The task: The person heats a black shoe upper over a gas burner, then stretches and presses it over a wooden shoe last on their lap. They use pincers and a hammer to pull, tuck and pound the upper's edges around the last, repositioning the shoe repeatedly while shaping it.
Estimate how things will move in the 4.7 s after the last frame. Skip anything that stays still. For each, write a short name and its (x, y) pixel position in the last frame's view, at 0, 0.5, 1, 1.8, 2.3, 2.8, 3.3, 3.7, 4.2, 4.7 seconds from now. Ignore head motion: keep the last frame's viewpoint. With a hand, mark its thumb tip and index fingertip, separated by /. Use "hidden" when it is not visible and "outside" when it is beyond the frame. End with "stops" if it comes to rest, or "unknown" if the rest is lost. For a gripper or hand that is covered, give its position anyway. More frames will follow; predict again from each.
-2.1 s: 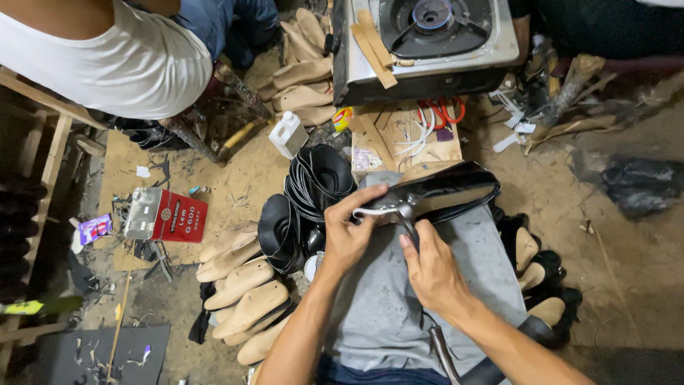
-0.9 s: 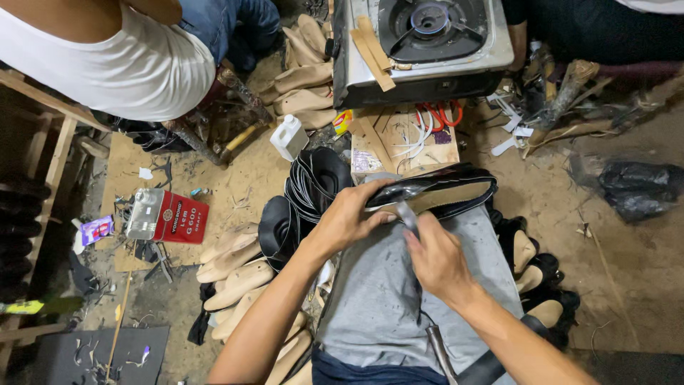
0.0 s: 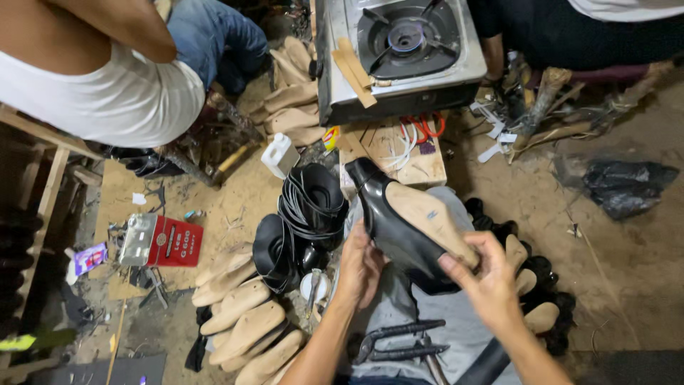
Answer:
black shoe upper on wooden last: (411, 227) (404, 223) (393, 215) (398, 242) (350, 207) (333, 200) (335, 213) (331, 211) (406, 207) (403, 227)
dark metal pincers: (398, 342) (398, 342) (398, 342) (398, 342) (398, 342) (398, 342) (366, 339) (371, 334) (507, 220) (496, 202)
hammer with black handle and long curved head: (483, 368) (483, 368) (483, 368) (483, 368) (483, 368) (491, 346) (498, 366) stops
left hand: (366, 230)/(377, 213) (392, 233)/(395, 203) (381, 226)/(386, 195) (354, 212)/(357, 186) (342, 189)/(337, 174) (330, 179)/(322, 162) (342, 202)/(326, 178) (334, 197)/(320, 171) (423, 191)/(419, 156) (437, 219)/(442, 186)
right hand: (443, 261)/(455, 245) (460, 261)/(458, 255) (443, 252)/(442, 246) (449, 267)/(407, 265) (434, 340)/(434, 310) (464, 365)/(462, 362) (385, 349)/(378, 320) (363, 347)/(375, 333) (474, 216)/(490, 221) (459, 205)/(475, 198)

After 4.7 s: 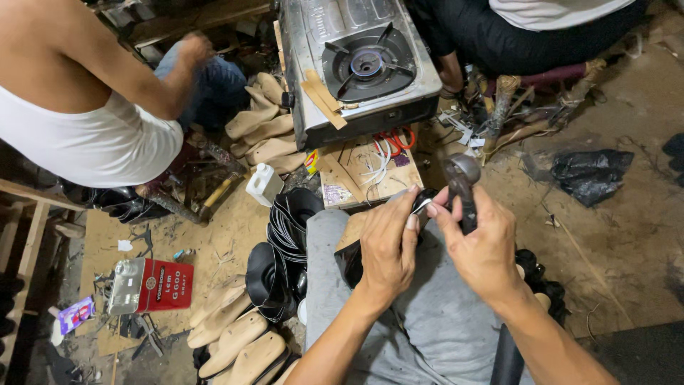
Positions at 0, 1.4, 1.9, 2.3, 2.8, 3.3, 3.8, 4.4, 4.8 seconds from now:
black shoe upper on wooden last: (383, 230) (385, 222) (371, 210) (377, 223) (378, 213) (371, 208) (371, 213) stops
dark metal pincers: (465, 198) (454, 252) (411, 241) (456, 245) (437, 231) (418, 205) (426, 206) (414, 201) (414, 207)
left hand: (413, 218)/(412, 187) (402, 231)/(398, 194) (385, 216)/(378, 177) (393, 228)/(390, 188) (400, 208)/(399, 168) (395, 195)/(383, 156) (391, 201)/(394, 164) (384, 184)/(386, 166) (382, 187)/(386, 170)
right hand: (431, 204)/(443, 196) (449, 252)/(437, 257) (395, 230)/(389, 243) (423, 238)/(435, 249) (413, 220)/(418, 230) (403, 207)/(415, 202) (432, 222)/(428, 211) (427, 212)/(425, 204) (418, 212)/(426, 204)

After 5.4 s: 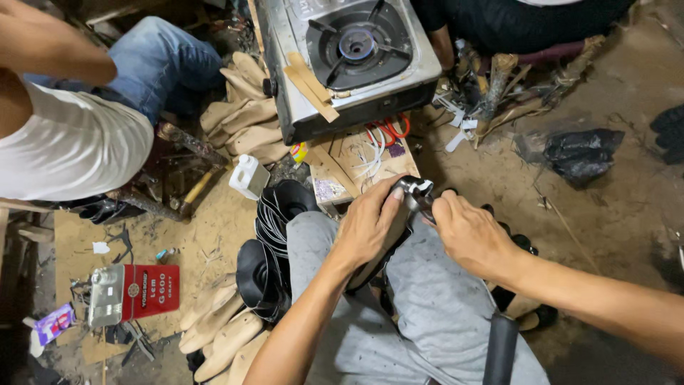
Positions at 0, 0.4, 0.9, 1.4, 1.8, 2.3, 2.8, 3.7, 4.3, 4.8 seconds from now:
black shoe upper on wooden last: (389, 225) (392, 226) (400, 228) (402, 230) (400, 232) (398, 237) (405, 252) (410, 266) (409, 274) (414, 279)
dark metal pincers: (425, 206) (431, 203) (443, 203) (452, 207) (446, 213) (448, 222) (449, 275) (450, 381) stops
hammer with black handle and long curved head: (500, 353) (500, 353) (500, 353) (500, 353) (500, 353) (500, 353) (508, 323) (534, 229) (439, 242) (442, 240)
left hand: (397, 193)/(400, 175) (402, 193)/(406, 177) (408, 195)/(415, 178) (414, 196)/(423, 179) (414, 195)/(425, 181) (420, 199)/(431, 190) (407, 195)/(413, 183) (399, 224)/(408, 211) (400, 225)/(398, 203) (411, 236)/(403, 205)
right hand: (437, 222)/(442, 215) (435, 220)/(451, 210) (442, 220)/(452, 209) (451, 222)/(459, 211) (439, 228)/(450, 216) (440, 236)/(443, 216) (480, 368)/(473, 351) (508, 269)/(498, 249) (427, 253)/(427, 232) (437, 264)/(440, 250)

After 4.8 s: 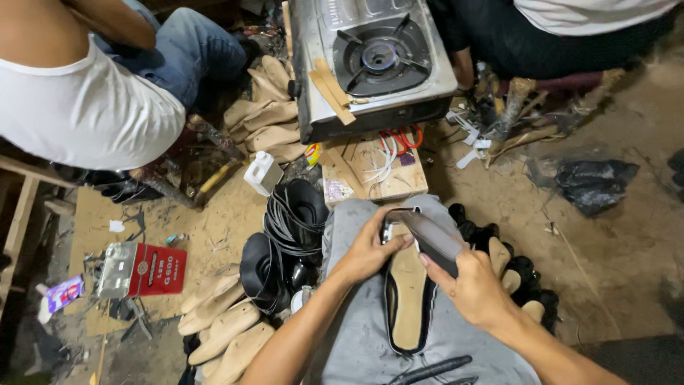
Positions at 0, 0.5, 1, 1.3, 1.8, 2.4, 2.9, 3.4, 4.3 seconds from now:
black shoe upper on wooden last: (407, 280) (409, 286) (409, 287) (408, 289) (409, 287) (408, 289) (409, 289) (400, 266) (361, 200)
hammer with black handle and long curved head: (438, 246) (455, 264) (446, 255) (425, 264) (505, 287) (449, 216) (435, 226) (531, 234) (438, 249)
left hand: (409, 239)/(405, 209) (411, 243)/(403, 212) (381, 222)/(412, 213) (363, 202)/(414, 211) (410, 246)/(410, 218) (405, 241)/(404, 209) (405, 241)/(402, 216) (400, 257)/(392, 219) (366, 192)/(360, 153)
right hand: (430, 267)/(435, 255) (433, 261)/(436, 246) (428, 271)/(433, 254) (428, 291)/(436, 266) (484, 321)/(479, 281) (431, 234)/(436, 202) (425, 258)/(430, 253) (510, 274)/(502, 262) (405, 245)/(422, 219)

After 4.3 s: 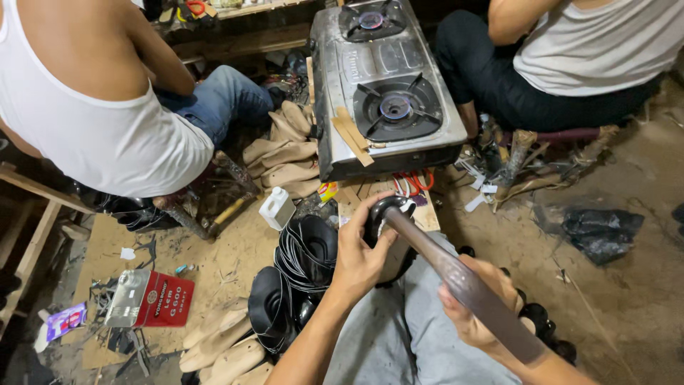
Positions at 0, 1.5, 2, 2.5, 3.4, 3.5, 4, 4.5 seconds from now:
black shoe upper on wooden last: (390, 237) (410, 284) (398, 283) (417, 256) (405, 239) (405, 239) (409, 240) (401, 239)
dark metal pincers: hidden hidden hidden hidden hidden (431, 378) (448, 229) (436, 210)
hammer with black handle and long curved head: (465, 287) hidden hidden hidden outside stops
left hand: (394, 230)/(391, 195) (365, 231)/(380, 210) (368, 233)/(378, 214) (394, 259)/(399, 236) (408, 230)/(384, 204) (413, 230)/(381, 194) (402, 230)/(394, 202) (400, 231)/(392, 204)
right hand: (432, 283)/(447, 258) (471, 320)/(425, 316) (453, 344)/(447, 316) (413, 330)/(447, 285) outside outside/(431, 373) (417, 245)/(437, 234) (411, 223)/(423, 213)

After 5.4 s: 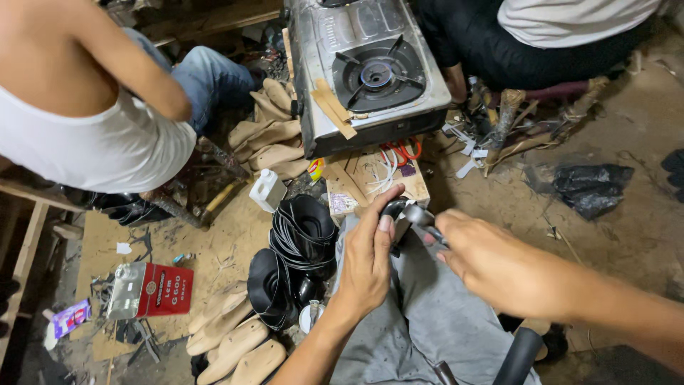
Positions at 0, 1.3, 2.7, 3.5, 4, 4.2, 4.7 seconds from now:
black shoe upper on wooden last: (395, 219) (382, 220) (385, 217) (375, 232) (384, 240) stops
dark metal pincers: (430, 228) (405, 218) (429, 206) (421, 230) (402, 257) (392, 260) (393, 259)
left hand: (385, 217)/(397, 188) (371, 209)/(366, 160) (372, 205)/(361, 150) (355, 228)/(347, 173) (366, 244)/(352, 187) (359, 235)/(348, 186) (363, 240)/(351, 189)
right hand: (446, 258)/(434, 239) (440, 234)/(425, 216) (401, 232)/(409, 210) (416, 255)/(414, 246) (428, 284)/(421, 263) (387, 264)/(401, 246) (397, 274)/(407, 256)

